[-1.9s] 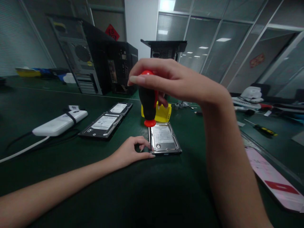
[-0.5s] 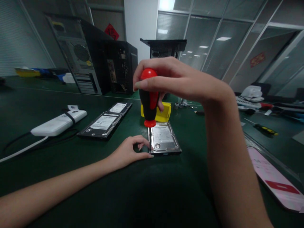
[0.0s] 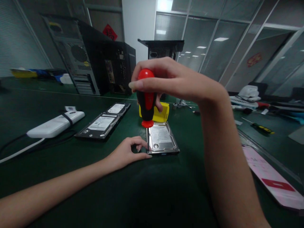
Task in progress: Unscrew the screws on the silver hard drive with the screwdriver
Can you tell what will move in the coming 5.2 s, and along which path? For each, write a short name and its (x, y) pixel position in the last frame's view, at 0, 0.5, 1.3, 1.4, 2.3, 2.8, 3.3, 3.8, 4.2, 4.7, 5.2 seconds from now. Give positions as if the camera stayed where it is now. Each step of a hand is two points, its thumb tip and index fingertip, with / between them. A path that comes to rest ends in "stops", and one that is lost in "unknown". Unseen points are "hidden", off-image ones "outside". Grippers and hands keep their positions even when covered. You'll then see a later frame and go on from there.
right hand: (131, 85)/(131, 92) (135, 91)/(131, 93) (129, 91)/(139, 95) (129, 78)/(138, 93) (131, 86)/(124, 92) (127, 87)/(136, 96) (134, 87)/(135, 99) (130, 96)/(137, 100) (133, 91)/(137, 94) (138, 73)/(134, 93) (131, 82)/(135, 99)

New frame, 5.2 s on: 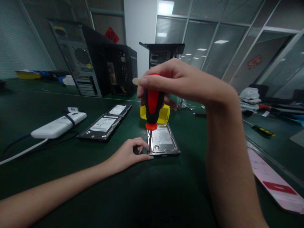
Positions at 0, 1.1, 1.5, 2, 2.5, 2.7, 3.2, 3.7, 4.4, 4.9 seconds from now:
right hand: (137, 86)/(139, 102) (141, 77)/(141, 102) (136, 86)/(142, 106) (137, 86)/(139, 102) (138, 79)/(144, 100) (146, 70)/(142, 98) (145, 79)/(140, 98) (140, 78)/(138, 99) (144, 81)/(131, 92) (143, 74)/(142, 98)

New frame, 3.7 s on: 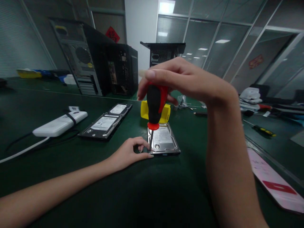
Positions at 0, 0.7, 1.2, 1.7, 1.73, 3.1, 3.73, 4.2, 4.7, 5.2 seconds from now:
right hand: (141, 76)/(139, 97) (145, 80)/(133, 90) (145, 73)/(143, 97) (149, 79)/(132, 92) (148, 80)/(131, 92) (143, 72)/(140, 94) (141, 80)/(133, 88) (144, 83)/(136, 95) (146, 82)/(137, 95) (143, 82)/(140, 95)

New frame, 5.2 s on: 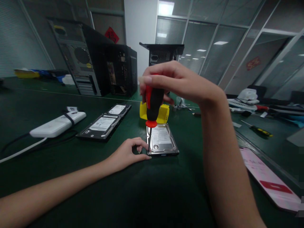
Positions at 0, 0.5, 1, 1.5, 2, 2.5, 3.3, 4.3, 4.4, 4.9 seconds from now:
right hand: (140, 83)/(138, 96) (142, 84)/(142, 96) (141, 83)/(144, 95) (146, 76)/(143, 94) (141, 83)/(139, 95) (138, 84)/(140, 88) (139, 82)/(143, 93) stops

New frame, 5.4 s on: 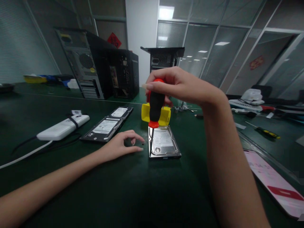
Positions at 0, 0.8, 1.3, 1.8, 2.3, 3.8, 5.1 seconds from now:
left hand: (142, 148)/(144, 143) (142, 145)/(149, 142) (139, 141)/(147, 132) (139, 140)/(146, 129) (139, 141)/(145, 130) (138, 148)/(142, 148) (156, 132)/(158, 133)
right hand: (143, 88)/(147, 96) (142, 89)/(145, 97) (146, 89)/(149, 97) (145, 105)/(142, 98) (151, 107)/(146, 98) (145, 107)/(135, 95) (156, 105)/(155, 98)

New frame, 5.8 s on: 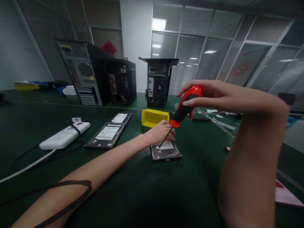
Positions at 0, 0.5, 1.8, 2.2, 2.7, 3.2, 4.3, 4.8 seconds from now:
red and black screwdriver: (181, 113) (196, 109) (189, 112) stops
left hand: (173, 140)/(174, 142) (174, 140)/(176, 142) (173, 133)/(174, 140) (174, 134)/(174, 140) (173, 135)/(175, 140) (174, 135)/(175, 141) (174, 136)/(175, 141) (178, 136)/(180, 140)
right hand: (185, 105)/(175, 100) (196, 104)/(195, 103) (186, 108)/(186, 106) stops

